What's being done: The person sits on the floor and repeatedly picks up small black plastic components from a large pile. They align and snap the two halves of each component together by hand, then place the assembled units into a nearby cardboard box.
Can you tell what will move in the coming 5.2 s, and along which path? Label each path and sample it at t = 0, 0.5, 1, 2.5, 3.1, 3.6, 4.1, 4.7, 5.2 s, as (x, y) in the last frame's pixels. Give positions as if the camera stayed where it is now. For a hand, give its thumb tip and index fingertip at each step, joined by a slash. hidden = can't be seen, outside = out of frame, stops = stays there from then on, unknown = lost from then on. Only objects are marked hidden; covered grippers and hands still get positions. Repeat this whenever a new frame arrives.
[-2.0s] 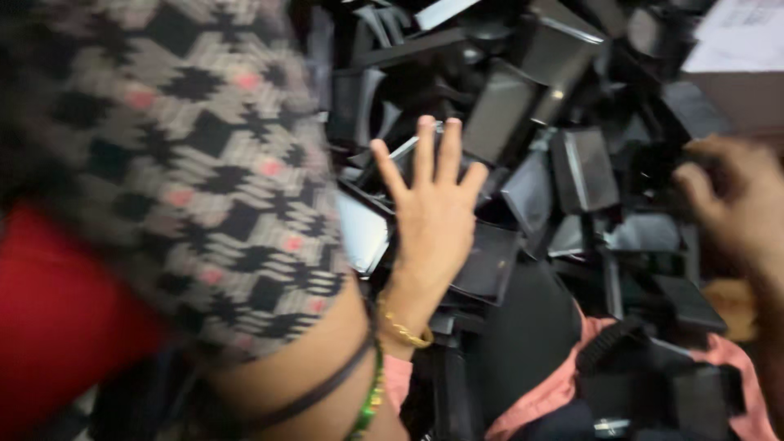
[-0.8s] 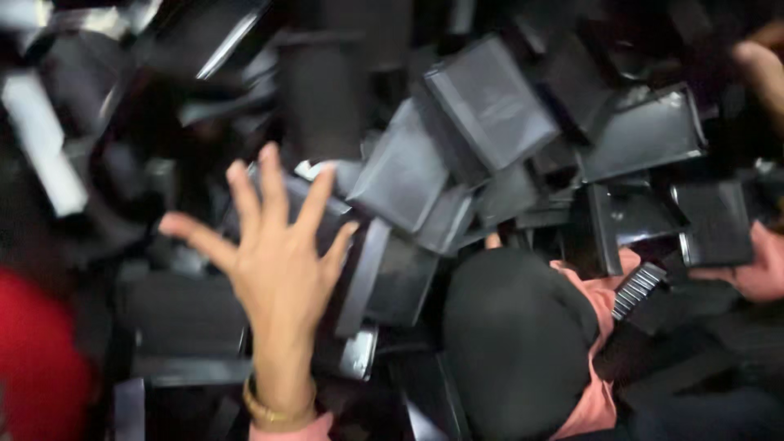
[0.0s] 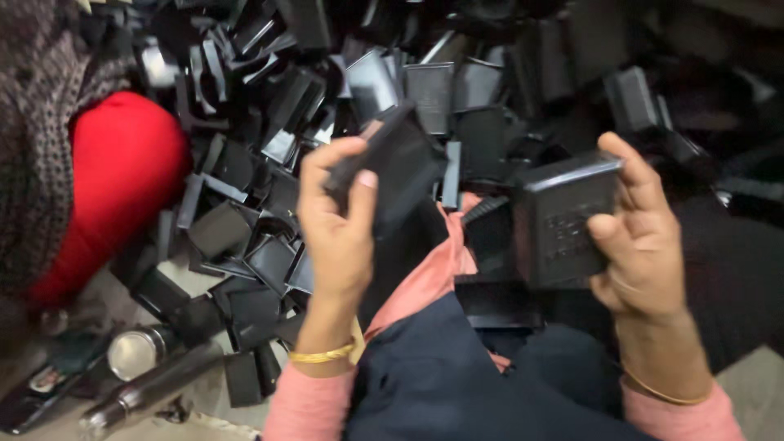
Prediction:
black plastic tray half: (392, 165) (463, 265) (455, 245) hidden hidden hidden hidden hidden hidden
black ribbed plastic half: (567, 220) (518, 243) (473, 242) hidden hidden hidden hidden hidden hidden
black plastic tray half: hidden hidden hidden (482, 127) (457, 227) (431, 239) (441, 241) (439, 277) hidden
black ribbed plastic half: hidden hidden hidden (515, 183) (527, 211) (469, 232) (456, 238) (447, 267) hidden
left hand: (378, 179)/(370, 152) (440, 263)/(464, 190) (428, 202)/(458, 177) (493, 139)/(488, 117) (435, 211)/(431, 171) (401, 199)/(445, 179) (414, 202)/(440, 171) (411, 220)/(399, 229) (430, 160)/(433, 129)
right hand: (587, 220)/(606, 156) (501, 261)/(528, 220) (464, 277)/(493, 211) (519, 216)/(525, 157) (557, 255)/(570, 200) (466, 281)/(503, 214) (462, 290)/(474, 237) (456, 286)/(470, 264) (487, 252)/(476, 198)

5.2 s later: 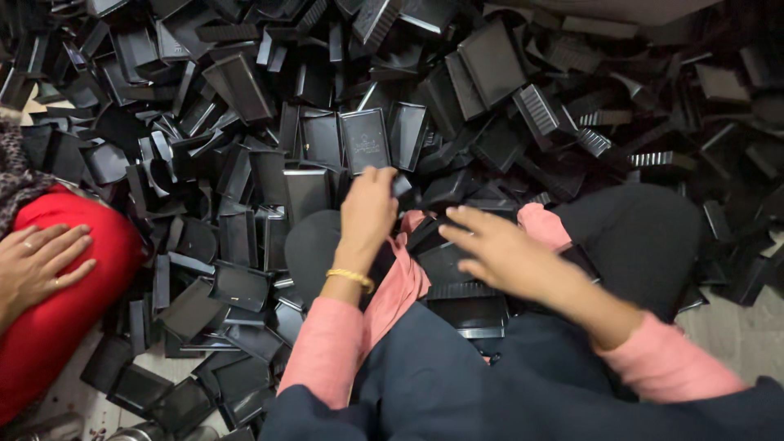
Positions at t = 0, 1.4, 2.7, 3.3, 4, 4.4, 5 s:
black plastic tray half: (399, 187) (414, 294) hidden hidden hidden hidden hidden
black ribbed plastic half: (453, 272) (423, 284) hidden hidden hidden hidden hidden
black ribbed plastic half: hidden hidden (548, 188) (417, 258) (422, 244) (412, 247) (431, 258)
black plastic tray half: hidden hidden hidden (373, 230) (405, 253) (400, 256) (423, 263)
left hand: (392, 195)/(388, 167) (389, 243)/(377, 260) (342, 171)/(299, 143) (368, 246)/(353, 207) (367, 236)/(390, 202) (358, 233)/(383, 197) (396, 247)/(405, 214)
right hand: (459, 265)/(438, 220) (435, 314)/(431, 299) (562, 204)/(584, 201) (419, 296)/(427, 238) (427, 290)/(430, 232) (430, 294)/(424, 235) (458, 287)/(439, 241)

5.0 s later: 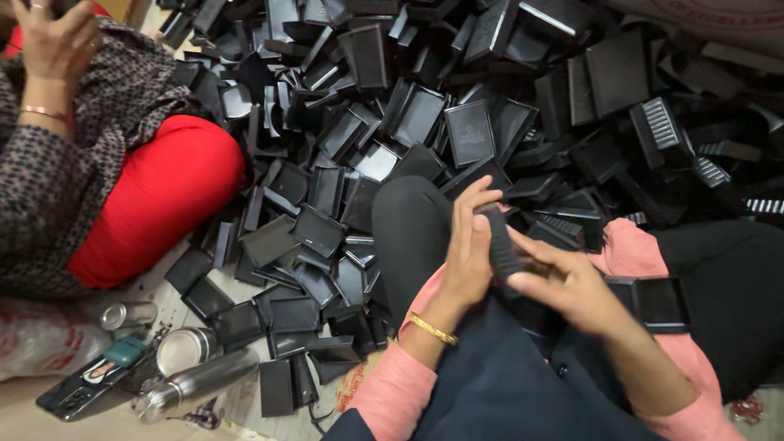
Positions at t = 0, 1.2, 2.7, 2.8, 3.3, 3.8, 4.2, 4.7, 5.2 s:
black plastic tray half: hidden (343, 215) (452, 238) (448, 227) (525, 180) hidden hidden hidden hidden
black ribbed plastic half: hidden hidden (466, 227) (454, 214) (532, 175) hidden hidden hidden hidden
light green smartphone: hidden hidden hidden hidden hidden hidden hidden (584, 336) (533, 277)
left hand: (480, 219)/(491, 195) (344, 202)/(330, 180) (430, 188)/(433, 185) (429, 188)/(412, 193) (414, 199)/(416, 190) (493, 235)/(495, 231) (487, 233)/(493, 230) (595, 245)/(620, 289) (513, 243)/(556, 262)
right hand: (520, 283)/(510, 236) (486, 231)/(472, 205) (486, 234)/(478, 207) (484, 230)/(475, 208) (535, 235)/(534, 204) (580, 239)/(588, 220) (585, 239)/(589, 219) (603, 314)/(580, 293) (607, 244)/(615, 184)

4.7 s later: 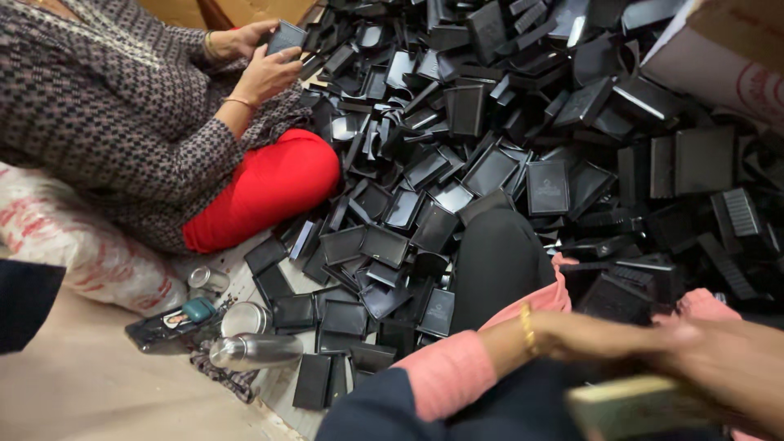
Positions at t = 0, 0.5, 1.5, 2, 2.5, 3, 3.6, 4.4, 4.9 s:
light green smartphone: (637, 407) (588, 333) (608, 302) outside hidden hidden hidden hidden hidden
black plastic tray half: hidden hidden hidden hidden (536, 182) (550, 195) (523, 282) (559, 333) hidden
black ribbed plastic half: hidden hidden hidden (604, 309) (604, 309) (604, 309) (597, 290) (579, 325) hidden
black plastic tray half: hidden hidden hidden hidden hidden hidden hidden (584, 282) (569, 297)
left hand: (659, 312)/(683, 368) (572, 294)/(614, 325) (606, 319)/(605, 263) outside (583, 203)/(589, 195) (535, 190)/(527, 156) (491, 233)/(535, 237) (571, 294)/(535, 287) (557, 281)/(553, 260)
right hand: (661, 385)/(637, 360) (673, 312)/(687, 254) (669, 319)/(656, 276) (648, 335)/(673, 285) (634, 307)/(645, 273) (672, 357)/(666, 327) (628, 323)/(631, 282) (577, 375)/(573, 360) outside

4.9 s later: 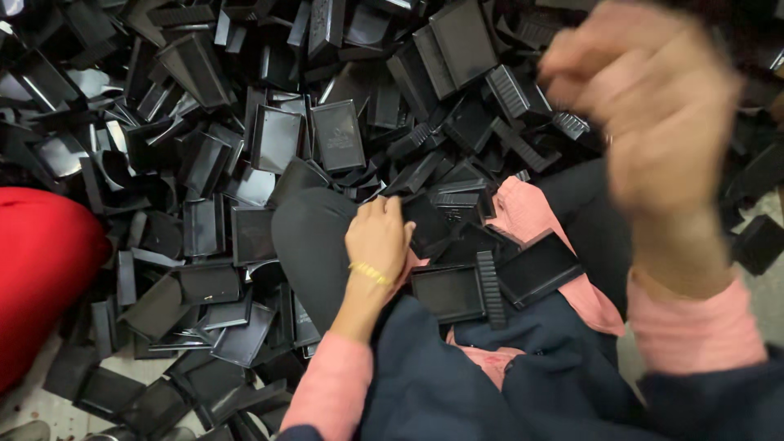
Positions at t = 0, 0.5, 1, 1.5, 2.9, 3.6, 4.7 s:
black plastic tray half: (424, 224) (351, 276) (375, 254) (445, 278) (448, 264) hidden hidden
black ribbed plastic half: (461, 205) (446, 213) (444, 214) (479, 253) (463, 255) hidden hidden
black plastic tray half: (447, 292) (447, 292) (447, 292) (447, 292) (447, 292) (447, 292) (426, 259)
black ribbed plastic half: (490, 288) (490, 288) (490, 288) (490, 288) (490, 288) (490, 288) (474, 246)
left hand: (407, 215)/(394, 197) (306, 238)/(325, 222) (320, 234)/(343, 201) (416, 216)/(452, 207) (413, 219)/(446, 204) (412, 236)/(414, 218) (388, 225)/(415, 207)
right hand: (580, 125)/(550, 102) (481, 212)/(478, 193) (483, 204)/(465, 186) (511, 234)/(501, 207) (466, 298)/(474, 235) (504, 166)/(521, 140) (456, 280)/(463, 217)

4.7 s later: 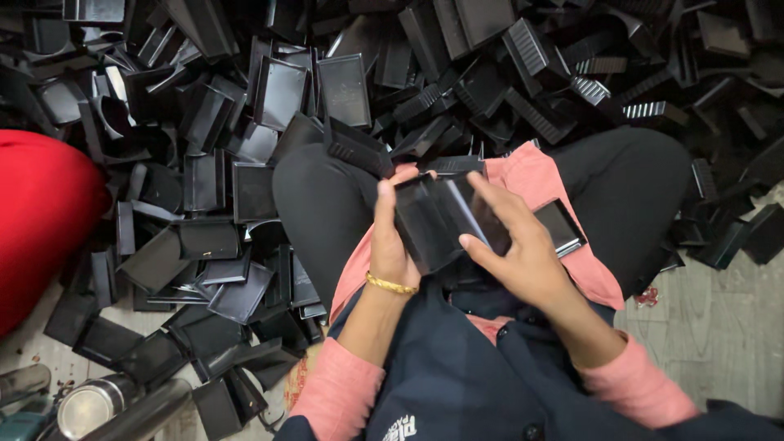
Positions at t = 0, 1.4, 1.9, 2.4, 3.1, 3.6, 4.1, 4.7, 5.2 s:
black ribbed plastic half: hidden (453, 193) (345, 216) (424, 224) (419, 247) hidden hidden hidden hidden
black plastic tray half: hidden hidden (445, 231) (463, 202) (419, 257) hidden hidden hidden hidden
black plastic tray half: hidden hidden hidden hidden (384, 152) (378, 152) (381, 128) (445, 199) (431, 206)
black ribbed plastic half: hidden hidden hidden hidden hidden hidden (554, 100) (478, 204) (457, 198)
left hand: (390, 187)/(418, 171) (442, 204)/(429, 167) (330, 197)/(325, 164) (389, 186)/(422, 166) (377, 200)/(373, 222) (420, 190)/(392, 161) (402, 171)/(393, 159) (436, 189)/(429, 148) (408, 172)/(437, 154)
right hand: (456, 245)/(466, 182) (536, 137)/(529, 107) (463, 209)/(453, 194) (459, 256)/(471, 192) (437, 278)/(451, 248) (558, 14)/(544, 13) (535, 139)/(557, 105) (503, 207)/(497, 159) (455, 223)/(473, 170)

